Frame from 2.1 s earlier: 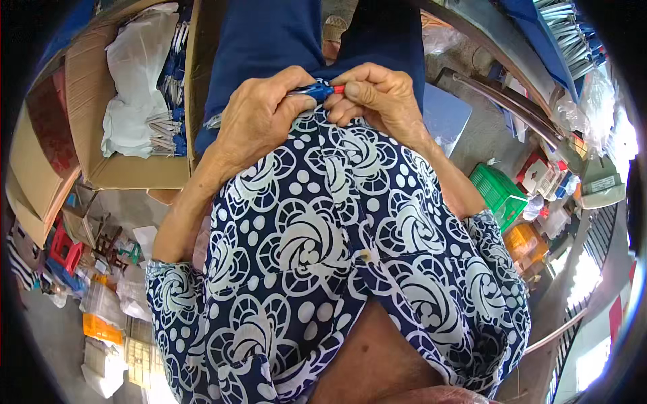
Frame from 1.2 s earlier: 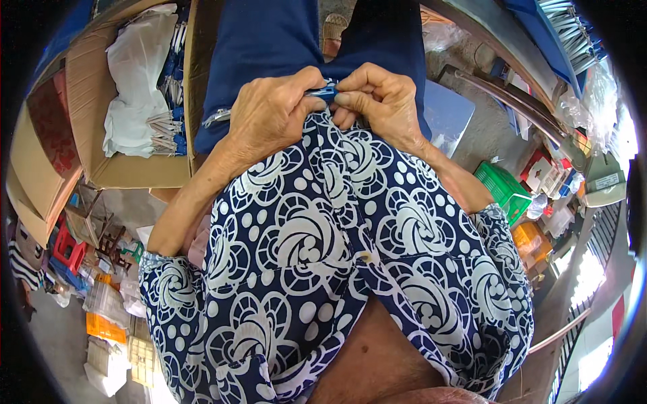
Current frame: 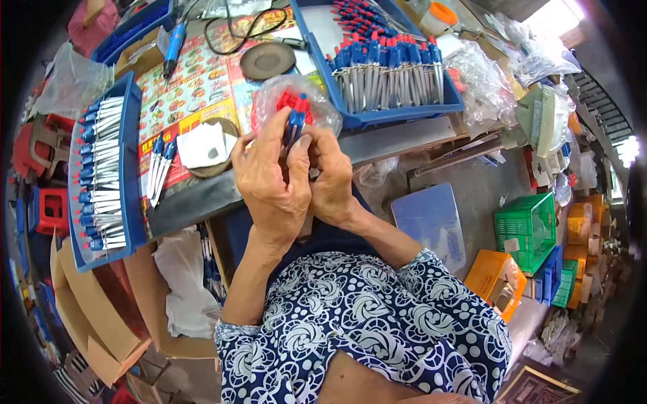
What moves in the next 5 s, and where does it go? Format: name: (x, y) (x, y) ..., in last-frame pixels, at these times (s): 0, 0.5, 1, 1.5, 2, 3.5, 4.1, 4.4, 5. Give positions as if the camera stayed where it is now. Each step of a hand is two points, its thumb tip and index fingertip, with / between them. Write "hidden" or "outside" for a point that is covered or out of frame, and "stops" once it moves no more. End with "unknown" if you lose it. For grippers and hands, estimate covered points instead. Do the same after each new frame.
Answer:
metal drawing compass with blue head: (291, 136) outside (391, 22) (386, 27) hidden hidden hidden hidden hidden
metal drawing compass with blue head: hidden hidden hidden hidden hidden hidden (219, 278) (198, 277) (196, 261)
left hand: (300, 141)/(285, 114) (250, 195)/(236, 166) (202, 247)/(198, 237) (206, 278)/(203, 272) (214, 294)/(213, 290) (235, 282)/(233, 282) (222, 282)/(220, 281) (199, 286)/(200, 283) (195, 268)/(196, 258)
right hand: (284, 162)/(300, 134) (399, 2)/outside (403, 24)/(387, 13) (398, 25)/(385, 18) (419, 13)/(404, 8) (344, 149)/(333, 138) (339, 159)/(331, 148) (316, 146)/(310, 139) (305, 119)/(300, 110)

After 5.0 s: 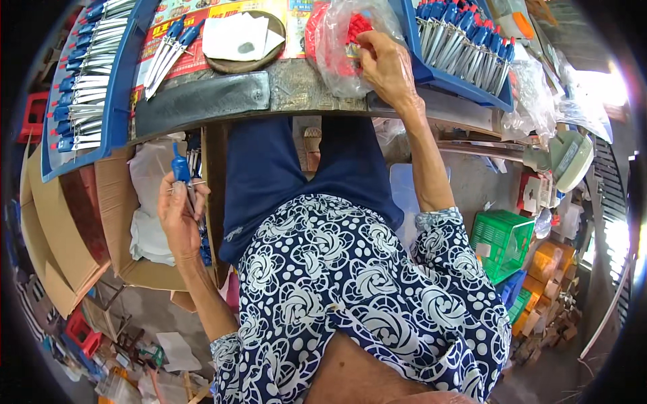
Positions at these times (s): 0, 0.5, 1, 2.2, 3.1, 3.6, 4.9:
metal drawing compass with blue head: (183, 176) (208, 132) (228, 51) (199, 55) (304, 68) (295, 74) (275, 130)
small red plastic cap: hidden hidden hidden hidden (353, 58) (313, 82) (320, 100)
left hand: (180, 184)/(183, 172) (204, 139)/(211, 132) (221, 48)/(220, 41) (202, 62)/(194, 48) (312, 81)/(305, 63) (299, 83)/(303, 69) (291, 139)/(278, 121)
right hand: (364, 48)/(361, 38) (347, 42)/(348, 36) (345, 41)/(346, 34) (353, 36)/(350, 36) (355, 68)/(352, 37) (316, 93)/(311, 71) (325, 101)/(321, 88)

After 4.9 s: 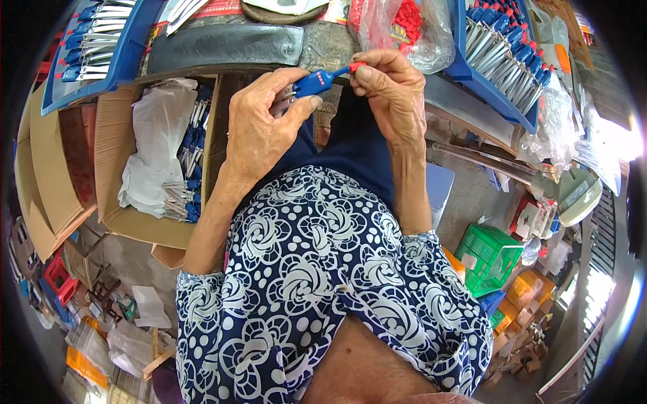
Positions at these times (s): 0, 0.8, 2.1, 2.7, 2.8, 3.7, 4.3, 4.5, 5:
metal drawing compass with blue head: (301, 88) (296, 115) (288, 169) (295, 178) (295, 177) (297, 177) (293, 150) (296, 139) (368, 53)
small red plastic cap: (356, 68) (344, 95) (328, 162) (327, 175) (326, 175) (327, 175) (326, 142) (331, 129) (417, 33)
left hand: (317, 100)/(307, 79) (310, 124)/(304, 109) (297, 176)/(294, 161) (300, 184)/(297, 171) (299, 184)/(298, 170) (304, 183)/(300, 172) (302, 161)/(298, 142) (308, 150)/(302, 129) (402, 70)/(385, 49)
right hand: (361, 70)/(359, 57) (346, 100)/(347, 89) (337, 160)/(329, 157) (334, 171)/(326, 170) (334, 171)/(326, 170) (330, 178)/(328, 174) (328, 158)/(325, 148) (332, 151)/(328, 142) (340, 107)/(357, 82)

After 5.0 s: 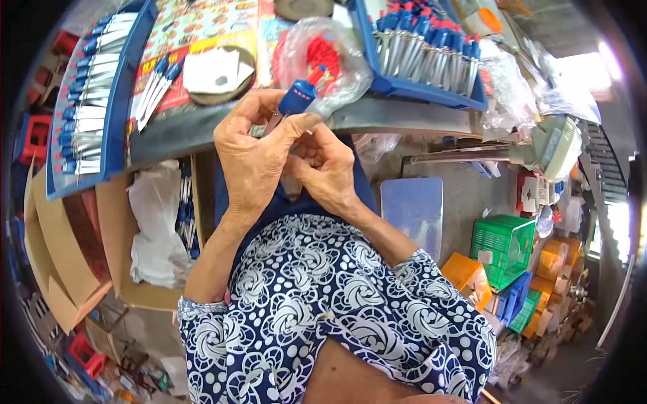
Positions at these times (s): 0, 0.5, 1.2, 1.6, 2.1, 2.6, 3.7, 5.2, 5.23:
metal drawing compass with blue head: (287, 108) (371, 24) (437, 9) (436, 5) (431, 8) hidden hidden hidden hidden
small red plastic cap: (317, 75) outside hidden hidden hidden hidden hidden hidden hidden
left hand: (308, 114)/(292, 102) (396, 35)/(353, 34) (235, 117)/(233, 102) (202, 157)/(199, 146) (192, 187)/(192, 181) (187, 222)/(187, 217) (193, 242)/(192, 239) (195, 252)/(192, 246) (195, 253)/(192, 247)
right hand: (281, 160)/(288, 135) (353, 60)/(366, 45) (449, 11)/(444, 4) (447, 14)/(439, 5) (450, 14)/(441, 3) (417, 1)/outside (348, 80)/(346, 71) (346, 83)/(342, 75) (345, 83)/(340, 76)

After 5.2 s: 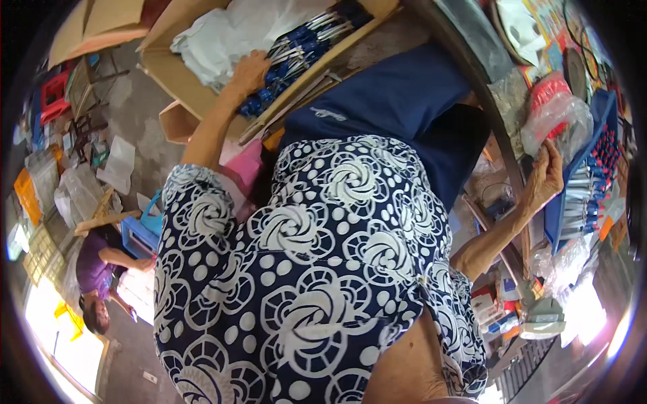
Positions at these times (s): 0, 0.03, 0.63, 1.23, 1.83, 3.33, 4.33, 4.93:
metal drawing compass with blue head: hidden hidden hidden (262, 58) outside outside (500, 45) (499, 54)
left hand: (262, 73)/(266, 65) (261, 74)/(265, 66) (256, 78)/(260, 65) (260, 63)/(261, 53) (496, 11)/outside outside/(510, 1) (501, 55)/(510, 43) (499, 65)/(505, 52)
right hand: (545, 148)/(547, 139) (545, 147)/(546, 138) (545, 146)/(548, 139) (531, 392)/(534, 397) (505, 399)/(507, 399) (557, 138)/(562, 128) (556, 111)/(562, 109) (552, 109)/(560, 110)

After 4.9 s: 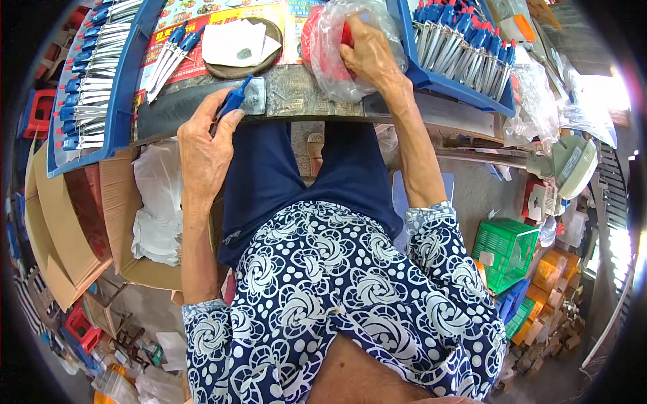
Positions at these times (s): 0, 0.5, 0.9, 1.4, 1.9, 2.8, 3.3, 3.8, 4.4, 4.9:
metal drawing compass with blue head: (228, 105) (234, 112) (252, 111) (288, 115) (297, 120) (298, 132) (293, 151) (288, 218) (295, 225) (295, 223)
small red plastic cap: hidden hidden (354, 47) (350, 83) (338, 97) (329, 115) (320, 136) (322, 205) (323, 215) (318, 211)
left hand: (237, 110)/(232, 94) (242, 117)/(238, 100) (259, 120)/(257, 101) (298, 123)/(295, 100) (306, 129)/(305, 105) (291, 147)/(300, 120) (285, 160)/(292, 136) (290, 218)/(303, 217) (299, 223)/(308, 224) (297, 219)/(305, 221)
right hand: (346, 39)/(352, 28) (349, 47)/(349, 37) (350, 49)/(354, 41) (365, 83)/(353, 71) (347, 94)/(334, 85) (334, 113)/(326, 108) (326, 135)/(319, 130) (329, 198)/(318, 199) (328, 210)/(320, 211) (321, 211)/(313, 209)

